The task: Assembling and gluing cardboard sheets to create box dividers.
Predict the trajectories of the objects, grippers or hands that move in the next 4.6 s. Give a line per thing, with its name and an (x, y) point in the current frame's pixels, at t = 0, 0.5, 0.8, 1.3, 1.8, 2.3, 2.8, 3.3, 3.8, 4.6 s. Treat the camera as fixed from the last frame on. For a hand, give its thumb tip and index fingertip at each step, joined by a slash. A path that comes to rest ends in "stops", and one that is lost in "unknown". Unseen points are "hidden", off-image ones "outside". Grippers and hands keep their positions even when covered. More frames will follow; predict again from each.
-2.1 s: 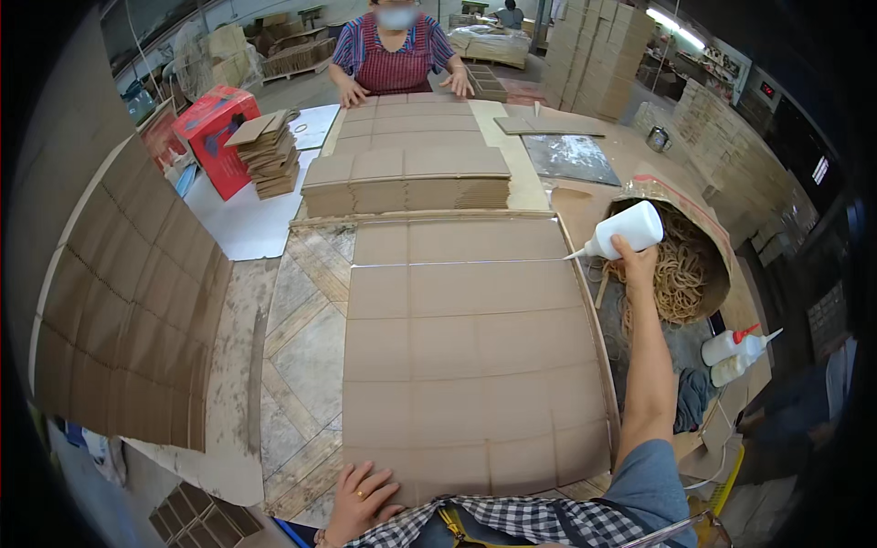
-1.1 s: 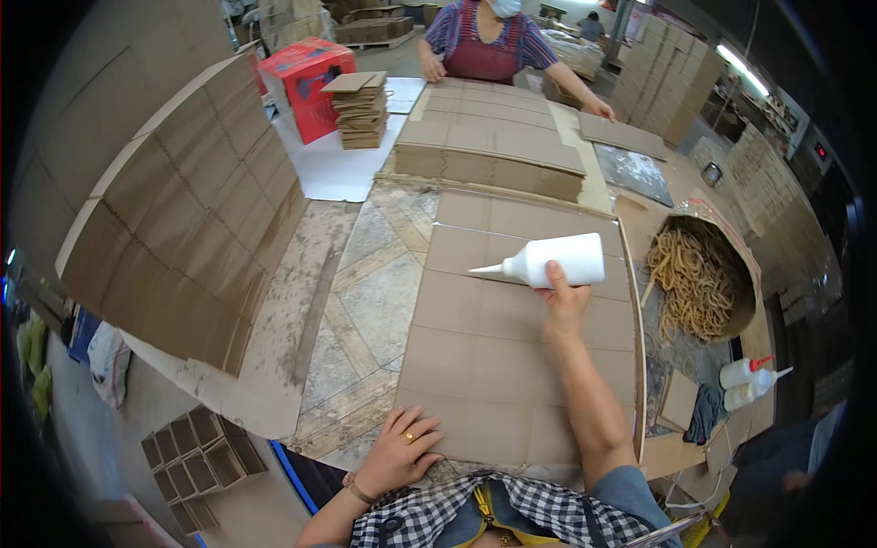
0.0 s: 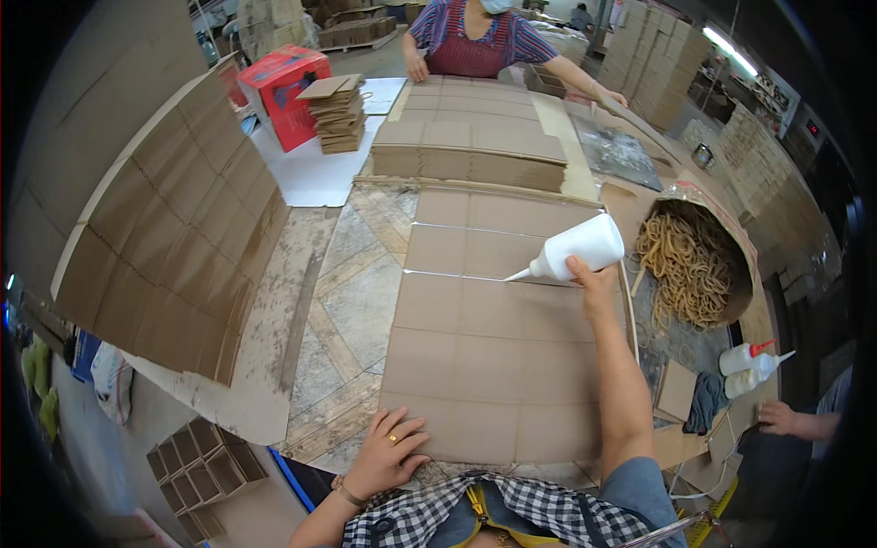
large white glue bottle: (580, 248) (676, 268) (682, 272) (602, 297) (471, 297) (513, 292) (669, 313) (700, 326) (541, 358) (506, 365)
right hand: (570, 258)/(579, 245) (669, 275)/(675, 267) (673, 278)/(684, 269) (608, 297)/(605, 284) (455, 315)/(469, 293) (497, 313)/(514, 283) (662, 326)/(669, 305) (702, 333)/(706, 317) (538, 376)/(547, 342) (487, 392)/(511, 353)

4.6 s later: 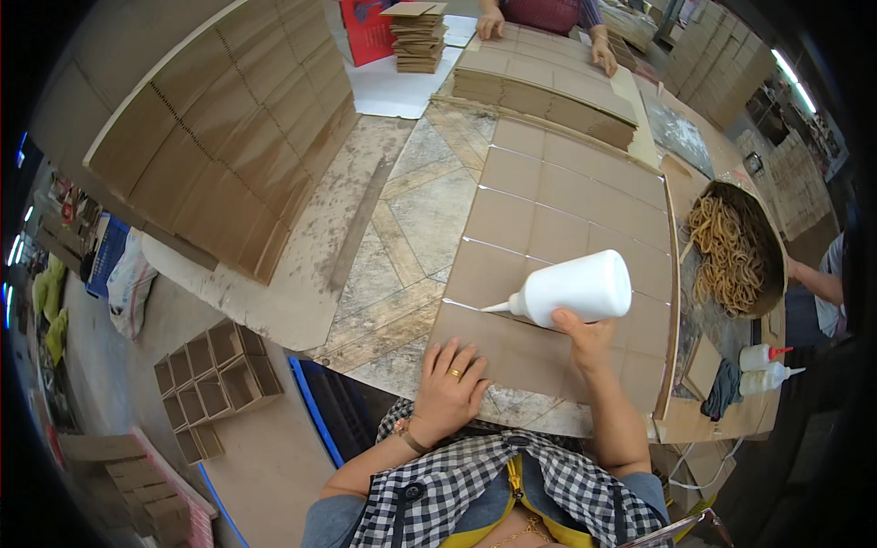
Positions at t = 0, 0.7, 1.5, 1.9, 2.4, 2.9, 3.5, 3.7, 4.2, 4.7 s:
large white glue bottle: (574, 289) (726, 347) (728, 335) (721, 290) (697, 202) (673, 165) (680, 204) (687, 251) (671, 407) (675, 467)
left hand: (485, 383)/(483, 362) (467, 381)/(472, 360) (474, 382)/(476, 363) (470, 377)/(477, 361) (463, 385)/(469, 368) (459, 385)/(465, 369) (463, 388)/(466, 372) (464, 381)/(470, 366) (463, 376)/(478, 363) (463, 375)/(477, 362)
right hand: (553, 313)/(578, 279) (716, 361)/(725, 341) (725, 353)/(735, 330) (726, 310)/(725, 283) (683, 192)/(705, 203) (654, 154)/(689, 174) (664, 191)/(697, 209) (672, 240)/(699, 250) (653, 400)/(679, 398) (666, 465)/(686, 459)

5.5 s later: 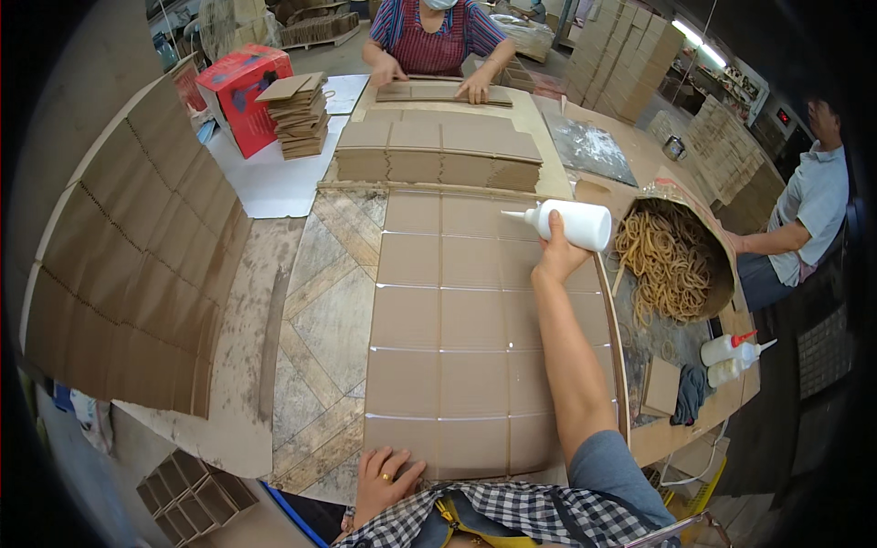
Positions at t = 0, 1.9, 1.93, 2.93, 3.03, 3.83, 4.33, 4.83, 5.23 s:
large white glue bottle: (571, 223) (582, 485) (583, 493) (552, 273) (536, 245) (500, 191) (523, 346) (527, 485) (545, 492)
left hand: (415, 482)/(423, 467) (414, 472)/(420, 459) (414, 472)/(420, 460) (395, 478)/(404, 467) (397, 481)/(406, 468) (406, 486)/(413, 471) (396, 479)/(408, 465) stops
right hand: (554, 214)/(585, 223) (550, 491)/(587, 468) (551, 500)/(588, 476) (548, 263)/(557, 261) (526, 234)/(547, 237) (474, 187)/(522, 188) (490, 352)/(525, 331) (491, 500)/(521, 470) (521, 509)/(552, 474)

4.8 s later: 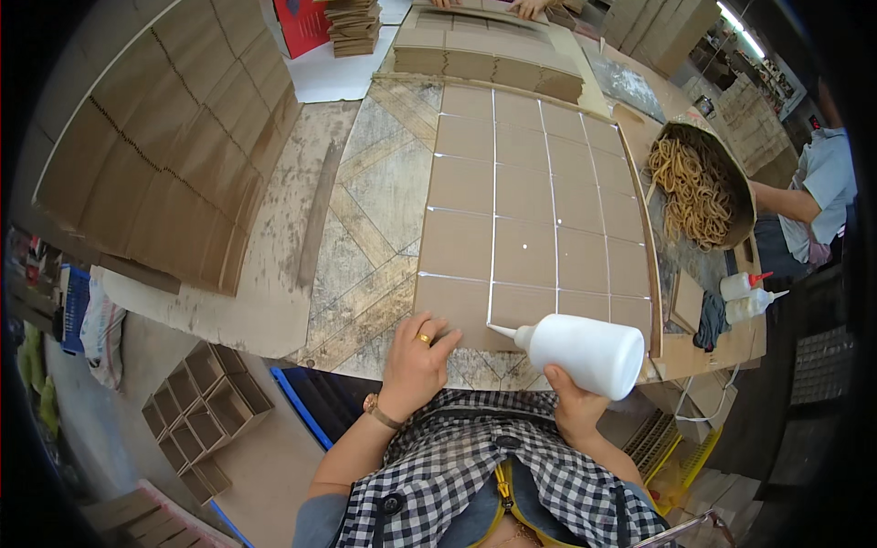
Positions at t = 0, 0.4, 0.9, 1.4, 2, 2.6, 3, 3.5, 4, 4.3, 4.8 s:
large white glue bottle: (584, 353) (601, 366) (674, 304) (697, 206) (658, 136) (674, 184) (694, 259) (702, 343) (701, 346) (693, 313) (689, 349)
left hand: (440, 350)/(456, 335) (440, 350)/(455, 335) (439, 348)/(452, 336) (432, 355)/(445, 342) (423, 370)/(432, 354) (433, 359)/(446, 345) (428, 353)/(443, 340) (429, 346)/(443, 334) stops
right hand: (548, 369)/(576, 338) (577, 381)/(603, 348) (694, 314)/(672, 295) (690, 192)/(698, 210) (639, 124)/(673, 150) (656, 172)/(686, 195) (674, 247)/(695, 257) (683, 329)/(699, 332) (678, 331)/(693, 331) (667, 298)/(683, 299) (663, 337)/(682, 337)

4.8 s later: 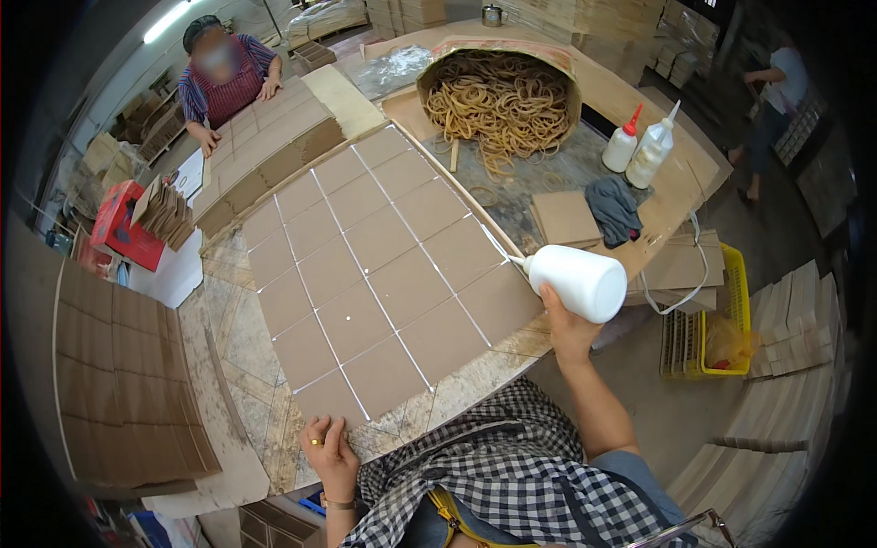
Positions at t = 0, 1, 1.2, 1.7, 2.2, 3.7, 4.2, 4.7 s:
large white glue bottle: (575, 282) (643, 227) (597, 158) (590, 144) (584, 148) stops
small folded cardboard piece: (566, 216) (566, 216) (566, 216) (566, 216) (566, 216) (555, 218) (505, 199) (356, 255)
left hand: (340, 435)/(341, 423) (339, 435)/(339, 422) (340, 436)/(339, 424) (340, 438)/(340, 425) (342, 437)/(342, 423) (336, 445)/(322, 439) (348, 436)/(333, 428) (351, 435)/(338, 427)
right hand: (544, 288)/(572, 267) (672, 235)/(644, 216) (624, 167)/(594, 152) (606, 164)/(583, 145) (565, 211)/(573, 193) (575, 243)/(559, 194) (529, 189)/(525, 185) (396, 248)/(377, 243)

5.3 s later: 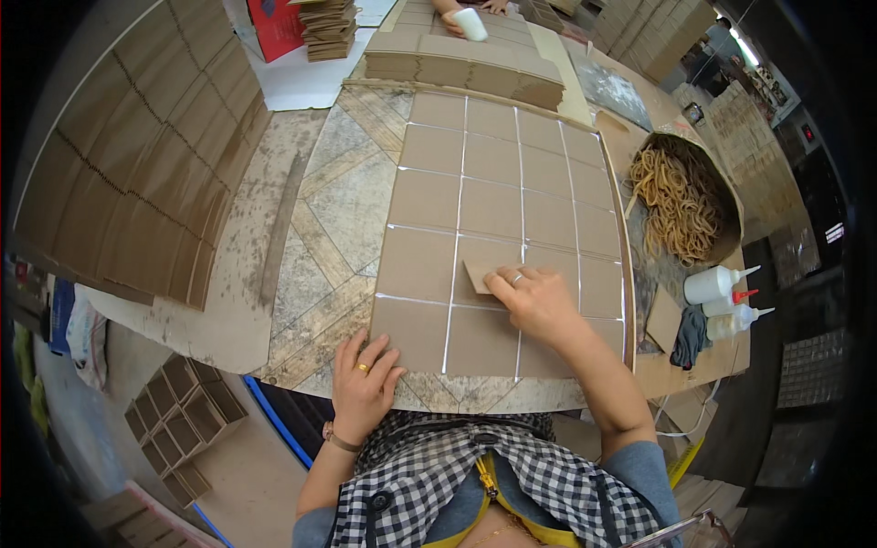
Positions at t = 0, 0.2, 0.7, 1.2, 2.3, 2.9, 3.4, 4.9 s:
small folded cardboard piece: (481, 277) (484, 303) (515, 303) (473, 308) (464, 343) (460, 338) (461, 346) (445, 346)
long cardboard strip: (507, 344) (507, 344) (507, 344) (507, 344) (497, 359) (496, 364) (495, 364) (531, 372)
left hand: (401, 370)/(394, 354) (400, 370)/(394, 354) (395, 370)/(372, 344) (399, 370)/(367, 343) (393, 391)/(408, 412) (387, 397)/(402, 408) (384, 396)/(401, 410) (435, 402)/(430, 360)
right hand: (512, 296)/(500, 282) (516, 321)/(503, 308) (549, 312)/(542, 305) (510, 322)/(500, 312) (500, 354)/(495, 344) (496, 344)/(484, 331) (498, 357)/(488, 345) (548, 437)/(550, 432)

